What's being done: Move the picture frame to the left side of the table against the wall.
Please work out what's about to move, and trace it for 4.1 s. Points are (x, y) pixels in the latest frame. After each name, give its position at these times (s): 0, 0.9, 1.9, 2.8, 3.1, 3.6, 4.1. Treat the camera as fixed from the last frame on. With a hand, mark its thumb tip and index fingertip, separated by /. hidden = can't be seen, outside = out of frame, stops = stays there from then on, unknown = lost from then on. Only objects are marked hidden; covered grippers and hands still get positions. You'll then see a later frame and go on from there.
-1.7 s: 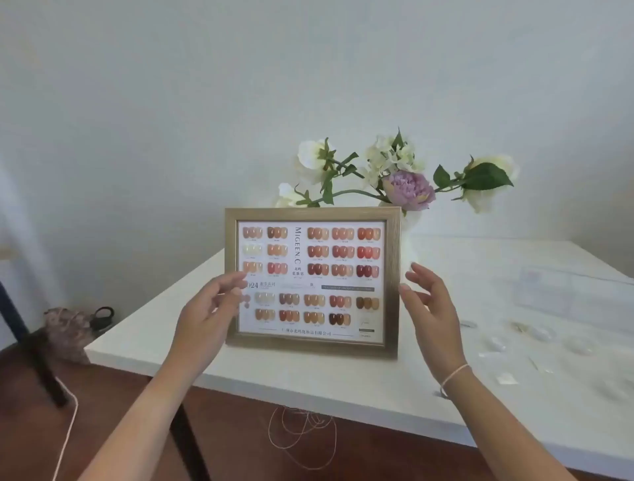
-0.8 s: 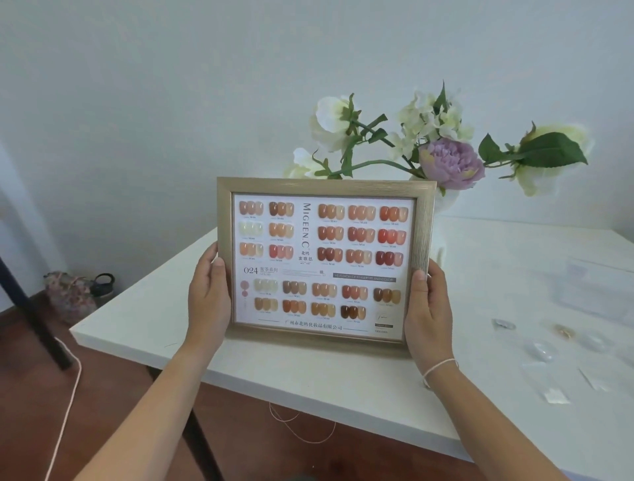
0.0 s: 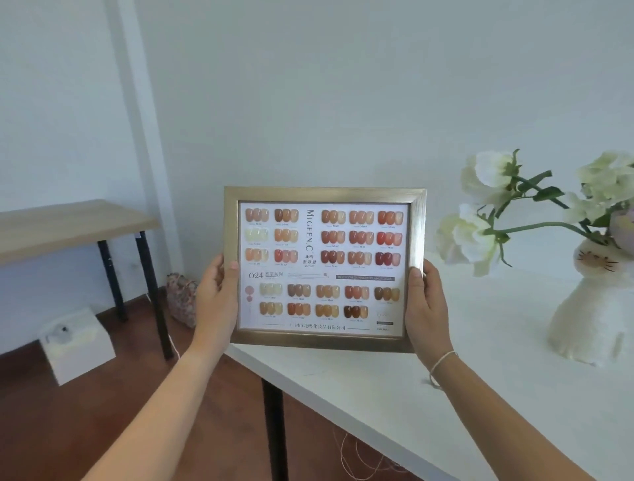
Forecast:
gold picture frame with nail color chart: (323, 268) (344, 222) (393, 231) (394, 232) (395, 233) (394, 232) (389, 234)
left hand: (234, 261)/(242, 249) (288, 216)/(290, 209) (338, 225)/(338, 218) (338, 226)/(336, 216) (339, 227)/(337, 216) (339, 228)/(336, 217) (327, 243)/(323, 234)
right hand: (413, 269)/(403, 259) (401, 226)/(395, 223) (446, 236)/(442, 232) (445, 240)/(445, 235) (446, 241)/(446, 235) (447, 240)/(450, 233) (458, 259)/(469, 260)

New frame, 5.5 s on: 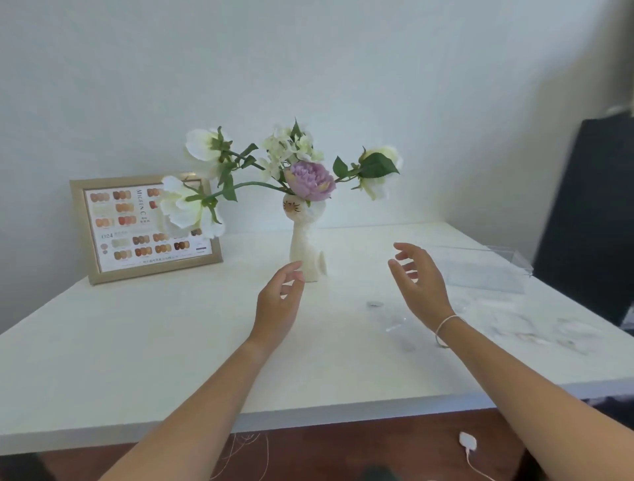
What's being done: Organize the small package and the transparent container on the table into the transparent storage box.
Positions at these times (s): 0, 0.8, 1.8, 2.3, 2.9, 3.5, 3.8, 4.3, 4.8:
small packet of dark silver charms: (374, 304) (374, 303) (367, 272) (404, 242) (427, 241) (423, 269) stops
small packet of gold charms: hidden hidden (434, 260) (439, 245) (436, 277) stops
left hand: (300, 275)/(305, 262) (378, 305)/(384, 299) (371, 272)/(380, 269) (398, 240)/(401, 239) (421, 234)/(424, 237) (415, 246)/(415, 241) (405, 264)/(411, 260) (405, 335)/(397, 326) (402, 341)/(402, 331)
right hand: (391, 261)/(391, 247) (410, 294)/(397, 283) (432, 258)/(430, 252) (444, 232)/(445, 240) (459, 239)/(453, 243) (458, 265)/(450, 264) (434, 306)/(427, 303) (429, 327)/(424, 316) (429, 328)/(428, 319)

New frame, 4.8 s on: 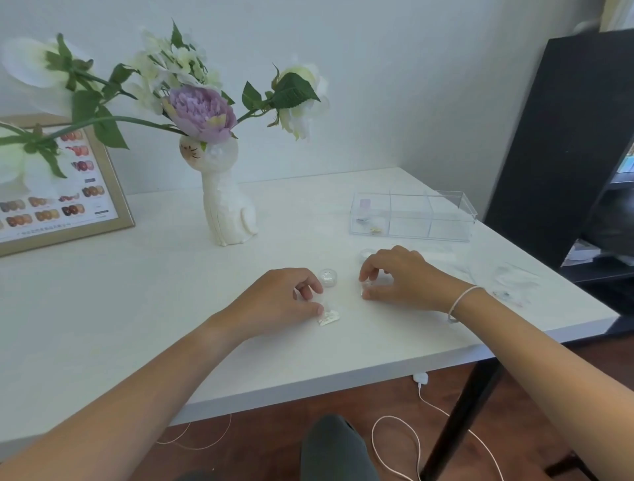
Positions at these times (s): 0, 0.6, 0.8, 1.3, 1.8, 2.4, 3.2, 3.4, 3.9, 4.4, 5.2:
small packet of silver sequins: (327, 315) (317, 312) (321, 293) (321, 290) (320, 293) (323, 290) (368, 191) (368, 192) (368, 222) stops
small packet of silver sequins: (366, 290) (371, 293) (372, 297) (371, 298) (371, 293) (375, 288) (408, 179) (407, 181) (397, 187) (368, 203) hidden
left hand: (324, 308)/(324, 297) (315, 286)/(320, 292) (316, 267)/(320, 274) (315, 264)/(319, 270) (314, 265)/(317, 270) (315, 262)/(319, 267) (358, 170)/(366, 172) (357, 172)/(365, 176) (357, 191)/(365, 190) (334, 211)/(346, 207) (334, 284)/(340, 268)
right hand: (357, 289)/(358, 279) (371, 283)/(360, 283) (366, 281)/(360, 278) (368, 304)/(355, 292) (372, 287)/(362, 285) (375, 286)/(374, 289) (425, 167)/(411, 164) (424, 169)/(413, 165) (409, 174)/(399, 168) (376, 191)/(366, 188) (361, 259)/(357, 244)

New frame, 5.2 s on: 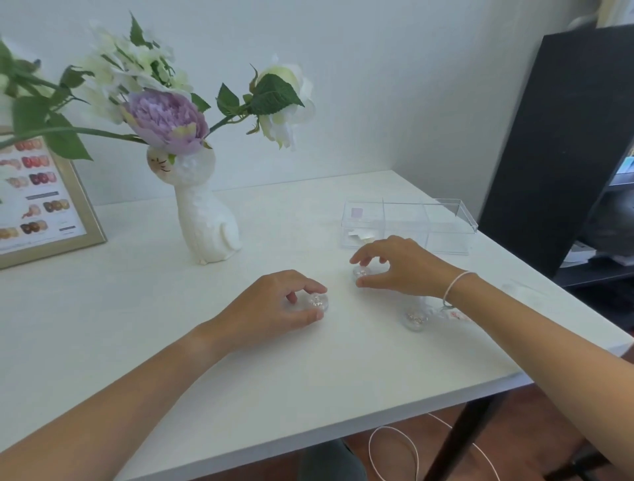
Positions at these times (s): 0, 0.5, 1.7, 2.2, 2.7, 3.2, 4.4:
small round clear jar of silver glitter: (317, 303) (335, 268) hidden (392, 223) (392, 223) (392, 223) hidden
small round clear jar of white glitter: (362, 272) (387, 241) (431, 198) (414, 205) (404, 222) hidden hidden
small round clear jar of pale pink glitter: (393, 279) (393, 279) (393, 279) (393, 279) (393, 279) (388, 277) (406, 207)
small round clear jar of pale gold glitter: (415, 318) (415, 318) (415, 318) (415, 318) (415, 318) (415, 318) (436, 238)
left hand: (325, 311)/(331, 294) (339, 272)/(345, 263) (393, 215)/(394, 214) (386, 201)/(393, 201) (393, 270)/(401, 259) (392, 281)/(398, 272) (408, 206)/(408, 204)
right hand: (355, 279)/(349, 262) (382, 245)/(380, 237) (428, 193)/(431, 194) (411, 203)/(413, 201) (402, 219)/(408, 216) (406, 213)/(410, 212) (433, 242)/(430, 231)

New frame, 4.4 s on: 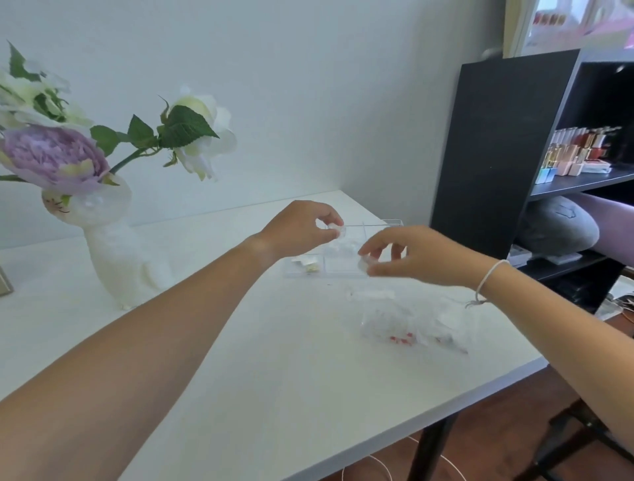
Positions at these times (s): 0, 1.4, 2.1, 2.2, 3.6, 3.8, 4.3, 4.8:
small round clear jar of pale pink glitter: (339, 231) (333, 256) (333, 256) (333, 256) hidden hidden hidden hidden
small round clear jar of pale gold glitter: (366, 263) (351, 243) (352, 256) (352, 256) hidden hidden hidden hidden
clear bag with red charms: (393, 327) (393, 327) (393, 327) (393, 327) (395, 326) (388, 324) (372, 323) (347, 294)
clear bag with multicolored charms: (449, 328) (449, 328) (449, 328) (449, 328) (461, 328) (454, 306) (400, 215) (385, 265)
left hand: (341, 230)/(342, 227) (290, 235)/(293, 224) (287, 248)/(287, 232) (286, 248)/(287, 233) (381, 325)/(389, 298) (374, 326)/(385, 294) (349, 309)/(364, 294) (325, 277)/(333, 283)
right hand: (362, 268)/(358, 256) (350, 244)/(346, 237) (348, 260)/(344, 254) (349, 260)/(345, 255) (434, 310)/(428, 296) (439, 276)/(430, 271) (417, 184)/(402, 174) (381, 216)/(373, 206)

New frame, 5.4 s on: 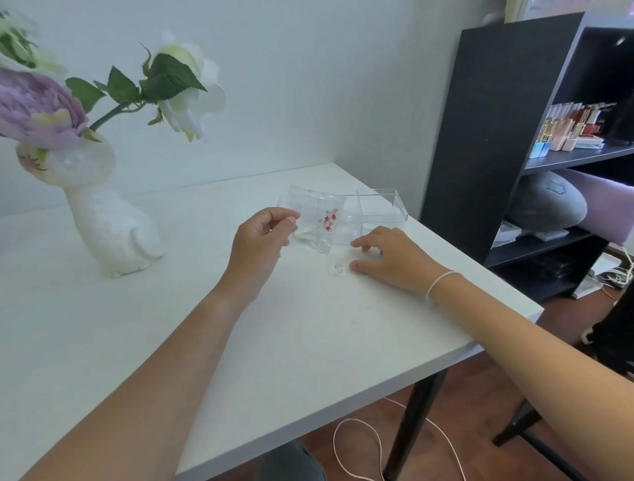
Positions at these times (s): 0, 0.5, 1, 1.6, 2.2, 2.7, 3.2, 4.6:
clear bag with red charms: (319, 218) (317, 212) (333, 191) (360, 189) (372, 211) (379, 215) stops
small clear bag with silver rhinestones: (341, 264) (366, 269) (380, 272) (381, 271) (406, 246) (415, 182) (386, 175) hidden
left hand: (289, 219)/(299, 215) (295, 214)/(303, 204) (311, 193)/(319, 182) (347, 181)/(349, 176) (359, 191)/(358, 191) (330, 185)/(332, 198) (285, 219)/(282, 203) (308, 232)/(293, 208)
right hand: (350, 263)/(349, 245) (367, 268)/(367, 262) (376, 272)/(371, 264) (361, 280)/(362, 260) (397, 249)/(389, 236) (417, 188)/(415, 184) (397, 180)/(390, 166) (366, 230)/(387, 192)

